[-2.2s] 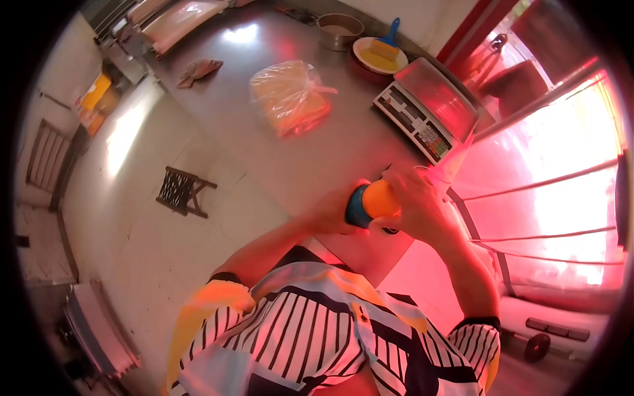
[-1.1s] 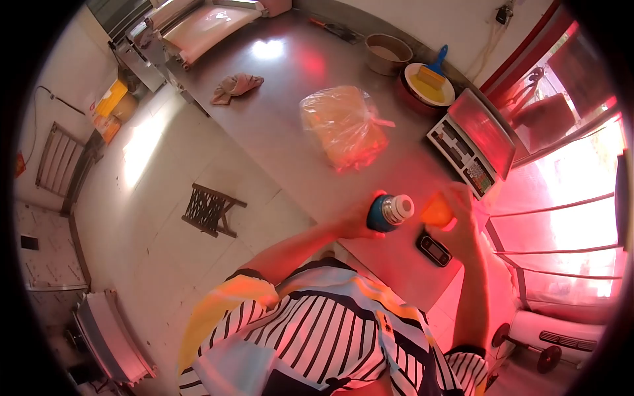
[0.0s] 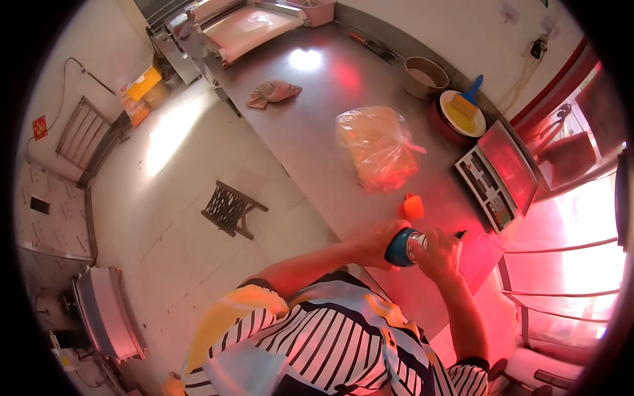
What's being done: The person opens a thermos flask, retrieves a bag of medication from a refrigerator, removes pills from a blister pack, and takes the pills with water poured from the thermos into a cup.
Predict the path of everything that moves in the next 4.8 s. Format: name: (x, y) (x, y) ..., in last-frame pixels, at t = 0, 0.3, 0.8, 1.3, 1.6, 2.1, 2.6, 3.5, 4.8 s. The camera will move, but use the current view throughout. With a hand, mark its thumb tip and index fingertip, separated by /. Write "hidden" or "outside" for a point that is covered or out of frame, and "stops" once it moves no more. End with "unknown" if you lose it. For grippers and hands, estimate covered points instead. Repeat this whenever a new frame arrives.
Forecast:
blue thermos flask: (403, 247) (408, 258) (392, 268) (344, 260) (334, 245) (310, 217) (301, 208) (324, 217) (351, 218)
orange thermos cup: (413, 207) (413, 207) (413, 207) (413, 207) (413, 207) (413, 207) (413, 207) (413, 207) (390, 227)
white thermos stopper: (424, 245) (429, 255) (421, 268) (448, 205) (435, 219) (433, 217) (437, 213) stops
left hand: (396, 267)/(409, 228) (396, 280)/(419, 236) (380, 291)/(412, 248) (351, 292)/(351, 235) (340, 278)/(338, 219) (310, 245)/(311, 191) (302, 232)/(303, 182) (324, 242)/(331, 194) (341, 237)/(360, 199)
right hand: (411, 243)/(423, 228) (415, 259)/(425, 239) (424, 281)/(422, 260) (444, 211)/(453, 204) (436, 225)/(449, 217) (425, 217)/(442, 214) (427, 213)/(440, 209) (395, 222)/(412, 220) (391, 247)/(395, 245)

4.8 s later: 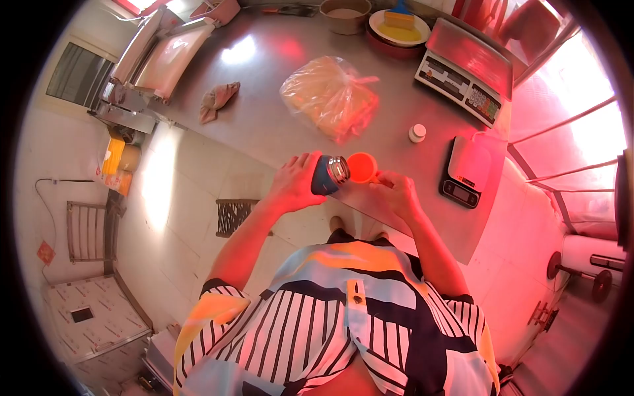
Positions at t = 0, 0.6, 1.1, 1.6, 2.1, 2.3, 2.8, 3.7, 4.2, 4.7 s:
blue thermos flask: (325, 175) (327, 178) (336, 180) (352, 181) (368, 146) (379, 153) (381, 157) stops
orange thermos cup: (362, 167) (363, 174) (370, 178) (387, 182) (412, 190) (416, 193) stops
left hand: (320, 198)/(319, 154) (318, 202)/(323, 157) (325, 204)/(333, 159) (342, 204)/(353, 160) (382, 169)/(364, 130) (389, 170)/(373, 133) (382, 196)/(363, 160) (494, 229)/(501, 217) (492, 225)/(486, 208) (481, 228)/(489, 215)
right hand: (374, 186)/(379, 183) (376, 190)/(377, 188) (383, 193)/(382, 192) (398, 197)/(396, 197) (419, 205)/(418, 205) (421, 207)/(421, 206) (420, 213)/(422, 210) (506, 233)/(505, 227) (451, 208)/(451, 207) (443, 199)/(441, 200)

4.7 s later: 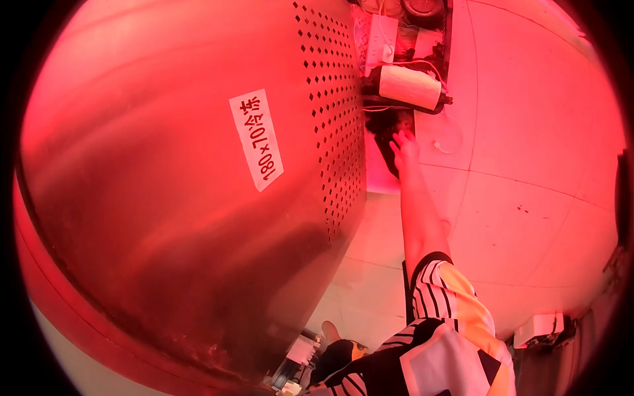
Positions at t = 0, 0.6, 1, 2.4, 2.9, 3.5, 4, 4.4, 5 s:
small clear plastic medication bag: (404, 126) (393, 233) outside outside outside outside outside outside outside
left hand: outside outside outside outside outside outside/(172, 394) (177, 391)/(173, 390) (173, 378)/(171, 375) outside
right hand: (400, 130)/(405, 128) (445, 260)/(428, 251) unknown

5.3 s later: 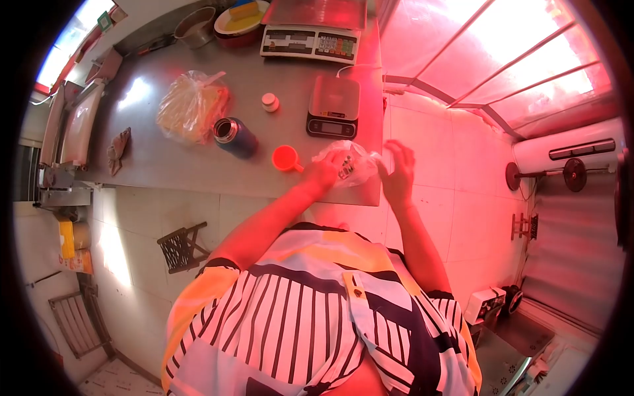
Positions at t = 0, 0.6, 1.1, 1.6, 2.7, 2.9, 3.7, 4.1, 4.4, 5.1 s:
small clear plastic medication bag: (350, 163) (353, 166) (351, 159) (354, 157) (359, 163) (361, 164) (362, 157) stops
left hand: (337, 174)/(342, 156) (342, 177)/(347, 154) (339, 171)/(345, 161) (348, 159)/(343, 144) (331, 160)/(336, 151) (333, 161)/(338, 148) (344, 167)/(346, 149) (343, 159)/(347, 153) (345, 161)/(350, 154) (342, 179)/(350, 167)
right hand: (378, 162)/(383, 149) (367, 173)/(370, 164) (361, 169)/(362, 158) (369, 164)/(367, 155) (378, 154)/(374, 149) (382, 153)/(380, 149) (355, 163)/(350, 161) (364, 154)/(351, 155) (375, 147)/(357, 146) (357, 169)/(353, 167)

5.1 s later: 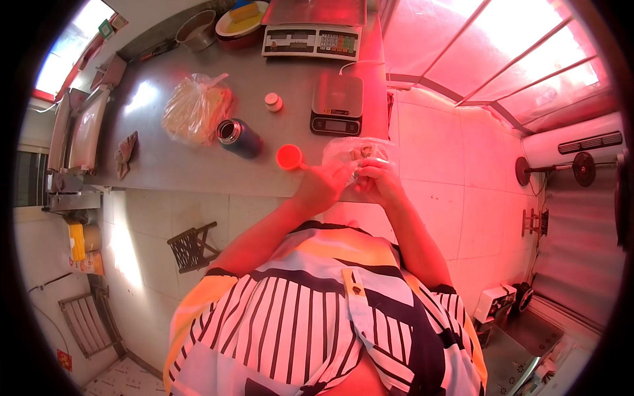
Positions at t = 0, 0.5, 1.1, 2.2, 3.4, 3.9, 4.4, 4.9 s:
small clear plastic medication bag: (361, 155) (361, 155) (361, 155) (361, 155) (361, 155) (368, 154) (370, 156) (383, 161)
left hand: (345, 177)/(352, 165) (343, 174)/(348, 168) (348, 180)/(355, 176) (346, 170)/(352, 165) (358, 174)/(361, 173) (374, 174)/(377, 159) (368, 171)/(365, 176) (348, 172)/(357, 161)
right hand: (361, 167)/(356, 165) (366, 172)/(357, 171) (371, 172)/(352, 170) (370, 178)/(363, 171) (376, 180)/(380, 179) (383, 183)/(386, 185) (385, 175)/(387, 176) (383, 172)/(378, 179)

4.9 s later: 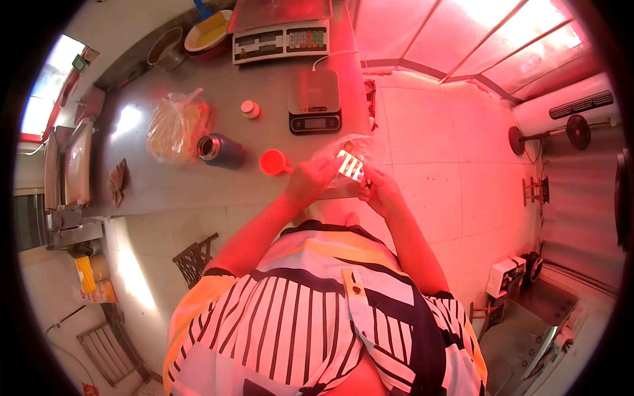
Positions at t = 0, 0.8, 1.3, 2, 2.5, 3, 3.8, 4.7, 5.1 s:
blister pack of green and yellow capsules: (350, 166) (351, 171) (352, 171) (356, 175) (351, 169) (354, 164) (353, 163) (349, 151) (354, 156)
left hand: (331, 171)/(338, 158) (346, 164)/(350, 156) (347, 167)/(352, 156) (354, 162)/(361, 159) (348, 155)/(352, 150) (353, 152)/(358, 154) (348, 148)/(355, 153) (344, 151)/(342, 153) (347, 152)/(348, 154)
right hand: (367, 166)/(362, 173) (361, 170)/(355, 167) (361, 172)/(357, 168) (365, 171)/(352, 163) (359, 169)/(352, 168) (365, 160)/(351, 150) (370, 155)/(353, 150) (370, 160)/(360, 158) (361, 160)/(354, 156)

